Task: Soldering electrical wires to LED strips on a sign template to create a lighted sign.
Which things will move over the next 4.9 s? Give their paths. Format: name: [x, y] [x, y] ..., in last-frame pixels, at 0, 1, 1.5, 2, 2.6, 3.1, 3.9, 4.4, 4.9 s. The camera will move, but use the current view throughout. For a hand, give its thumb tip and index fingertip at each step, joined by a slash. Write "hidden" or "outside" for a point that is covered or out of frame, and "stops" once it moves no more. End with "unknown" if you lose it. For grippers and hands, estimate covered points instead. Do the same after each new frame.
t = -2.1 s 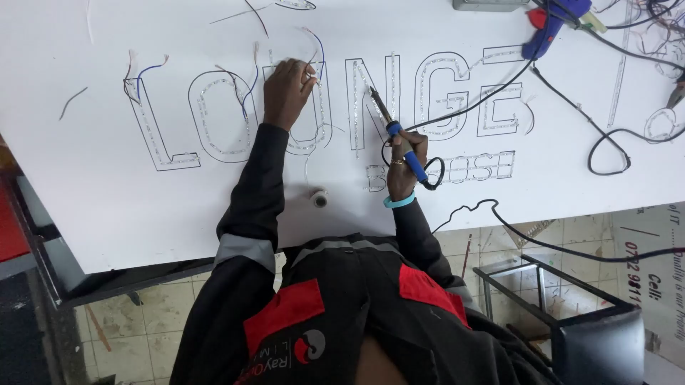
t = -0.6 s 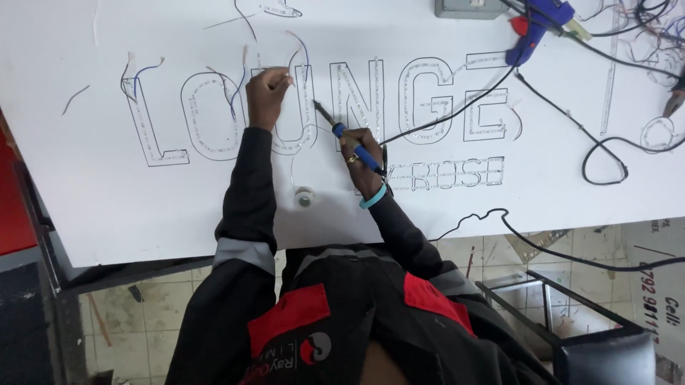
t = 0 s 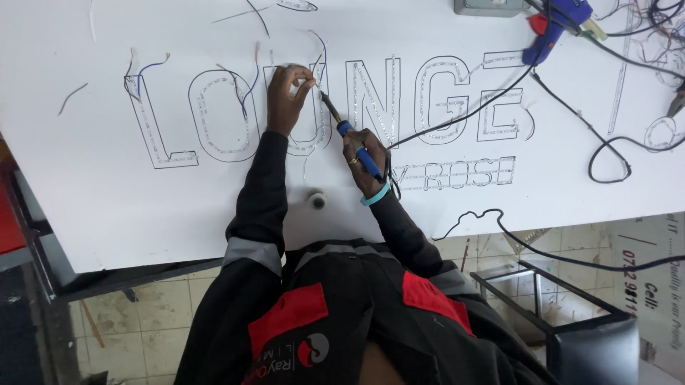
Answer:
blue soldering iron: [350, 135] [347, 129] [348, 130] [359, 141] [384, 152] [428, 152] [479, 136] [464, 116] [477, 119]
white spool of solder: [317, 199] [317, 199] [317, 199] [317, 199] [317, 199] [317, 199] [311, 190] [371, 184] [372, 184]
left hand: [314, 80]/[311, 77] [315, 80]/[315, 77] [314, 79]/[315, 77] [315, 79]/[317, 74] [316, 79]/[318, 75] [317, 79]/[303, 53] [326, 192]/[295, 184] [382, 187]/[357, 168] [392, 124]/[385, 116]
right hand: [345, 140]/[351, 139] [344, 135]/[348, 133] [344, 136]/[351, 137] [356, 146]/[359, 143] [383, 155]/[385, 152] [432, 152]/[432, 151] [493, 137]/[487, 136] [476, 113]/[469, 113] [489, 115]/[483, 114]

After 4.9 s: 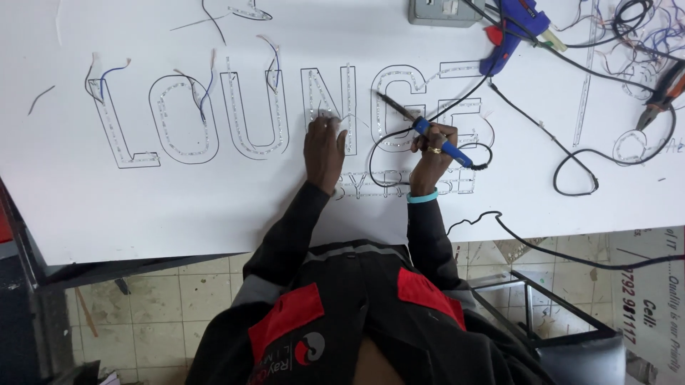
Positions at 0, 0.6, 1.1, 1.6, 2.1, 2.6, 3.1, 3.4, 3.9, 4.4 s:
blue soldering iron: [425, 128] [386, 129] [360, 127] stops
left hand: [347, 131]/[340, 123] [296, 113]/[293, 109] [306, 109]/[302, 108] [309, 111]/[306, 109] stops
right hand: [435, 125]/[431, 124] [393, 123]/[390, 124] [366, 122]/[363, 123] [360, 119]/[359, 122] stops

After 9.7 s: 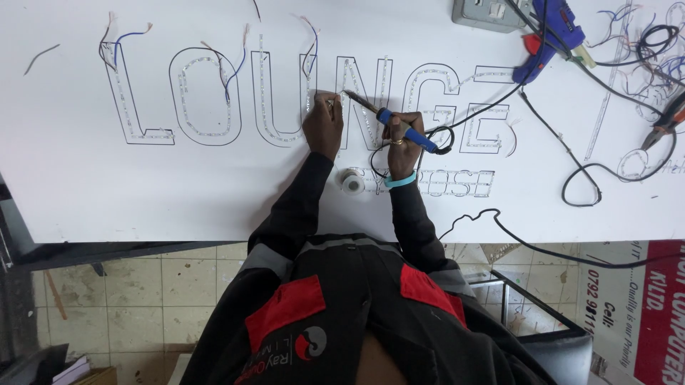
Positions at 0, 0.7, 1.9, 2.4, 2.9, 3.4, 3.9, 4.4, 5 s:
blue soldering iron: [390, 120] [390, 121] [391, 120] [392, 120] [393, 120] [390, 120] [388, 118] [390, 119] [410, 120]
left hand: [336, 98]/[334, 97] [337, 98]/[334, 96] [336, 98]/[333, 97] [341, 98]/[334, 102] [343, 96]/[334, 105] [338, 100]/[335, 102] [338, 100]/[334, 103] [337, 100]/[335, 102] [341, 119]/[340, 120]
right hand: [398, 115]/[393, 115] [399, 115]/[393, 116] [401, 115]/[395, 115] [401, 115]/[396, 115] [402, 115]/[397, 115] [400, 115]/[395, 117] [397, 114]/[392, 115] [400, 115]/[395, 116] [424, 115]/[417, 117]

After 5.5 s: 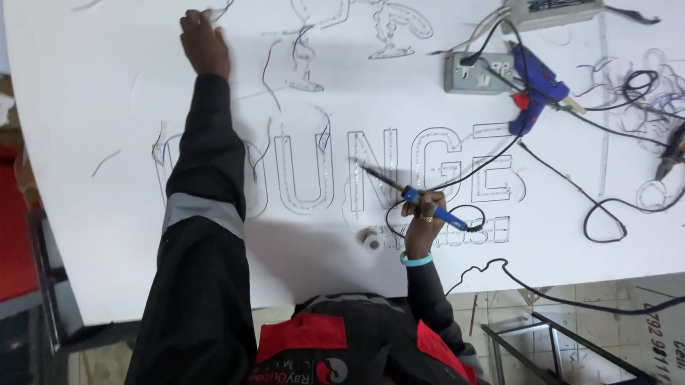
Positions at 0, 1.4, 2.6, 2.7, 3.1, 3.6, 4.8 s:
blue soldering iron: [415, 197] [430, 193] [390, 213] [395, 211] [379, 211] [369, 221] [425, 207]
short blue wire: [224, 10] [365, 156] [322, 210] [320, 213] [339, 221] [340, 238] [352, 190]
short brown wire: [211, 13] [357, 122] stops
left hand: [218, 28]/[212, 10] [360, 162]/[366, 161] [327, 217]/[334, 209] [333, 217]/[336, 210] [348, 219]/[349, 213] [344, 226]/[356, 238] [356, 192]/[362, 192]
right hand: [430, 193]/[423, 201] [413, 205]/[421, 194] [370, 226]/[381, 222] [368, 225]/[388, 217] [359, 226]/[374, 222] [358, 234]/[363, 233] [403, 217]/[418, 212]

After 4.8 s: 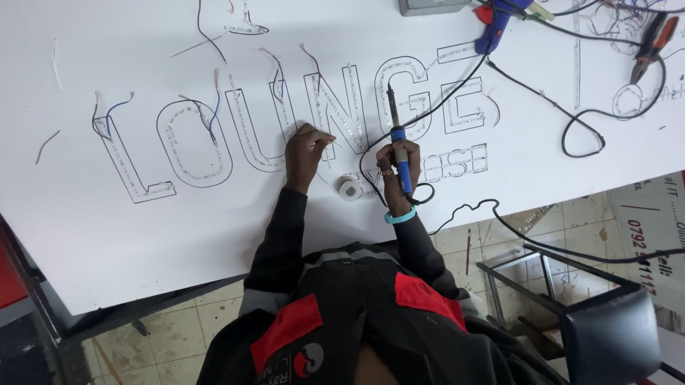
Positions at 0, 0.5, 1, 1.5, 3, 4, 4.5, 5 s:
blue soldering iron: [399, 139] [405, 140] [396, 139] [396, 141] [390, 142] [389, 132] [381, 132] [370, 128]
short blue wire: [324, 137] [325, 154] [328, 147] [331, 145] [324, 141] [301, 106] [318, 98] [318, 97]
left hand: [329, 138]/[335, 137] [333, 152]/[329, 152] [332, 147]/[330, 144] [333, 147]/[331, 145] [329, 148]/[327, 147] [298, 104]/[301, 110] [312, 93]/[311, 101] [315, 95]/[314, 102]
right hand: [378, 153]/[393, 145] [422, 139]/[414, 137] [413, 132]/[401, 135] [410, 133]/[398, 136] [407, 135]/[397, 138] [405, 130]/[398, 134] [394, 130]/[388, 131] [381, 128]/[377, 129]

